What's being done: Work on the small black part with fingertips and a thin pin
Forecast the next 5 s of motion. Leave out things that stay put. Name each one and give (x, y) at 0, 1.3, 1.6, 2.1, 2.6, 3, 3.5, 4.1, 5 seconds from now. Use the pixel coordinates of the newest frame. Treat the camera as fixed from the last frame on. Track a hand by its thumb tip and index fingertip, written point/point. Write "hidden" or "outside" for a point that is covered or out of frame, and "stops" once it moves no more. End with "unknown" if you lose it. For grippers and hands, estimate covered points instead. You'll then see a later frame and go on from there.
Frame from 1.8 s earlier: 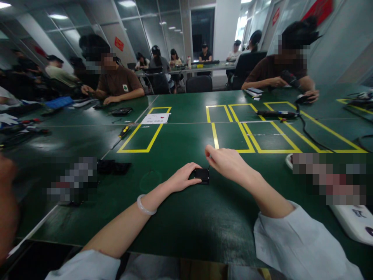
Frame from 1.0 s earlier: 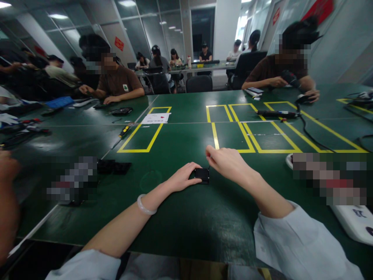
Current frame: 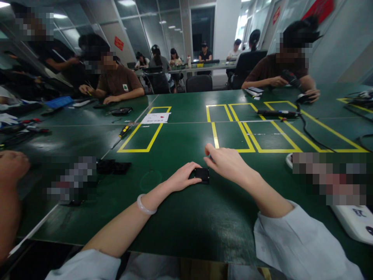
small black part: (202, 175) (202, 175) (202, 175) (202, 175) (202, 175) (202, 175) (202, 175) (206, 179) (208, 180)
left hand: (202, 180)/(203, 171) (202, 180)/(203, 171) (202, 180)/(203, 171) (203, 180)/(204, 171) (203, 180)/(204, 171) (202, 180)/(203, 171) (203, 180)/(204, 171) (207, 184)/(207, 173) (210, 187)/(211, 173)

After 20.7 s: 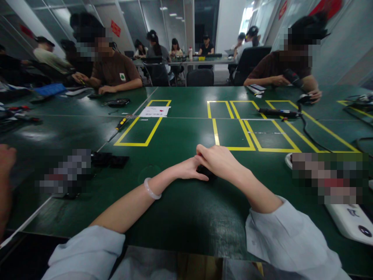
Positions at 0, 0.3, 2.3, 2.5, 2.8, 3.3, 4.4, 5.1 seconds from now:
left hand: (210, 180)/(213, 170) (207, 183)/(213, 168) (148, 240)/(171, 214) unknown

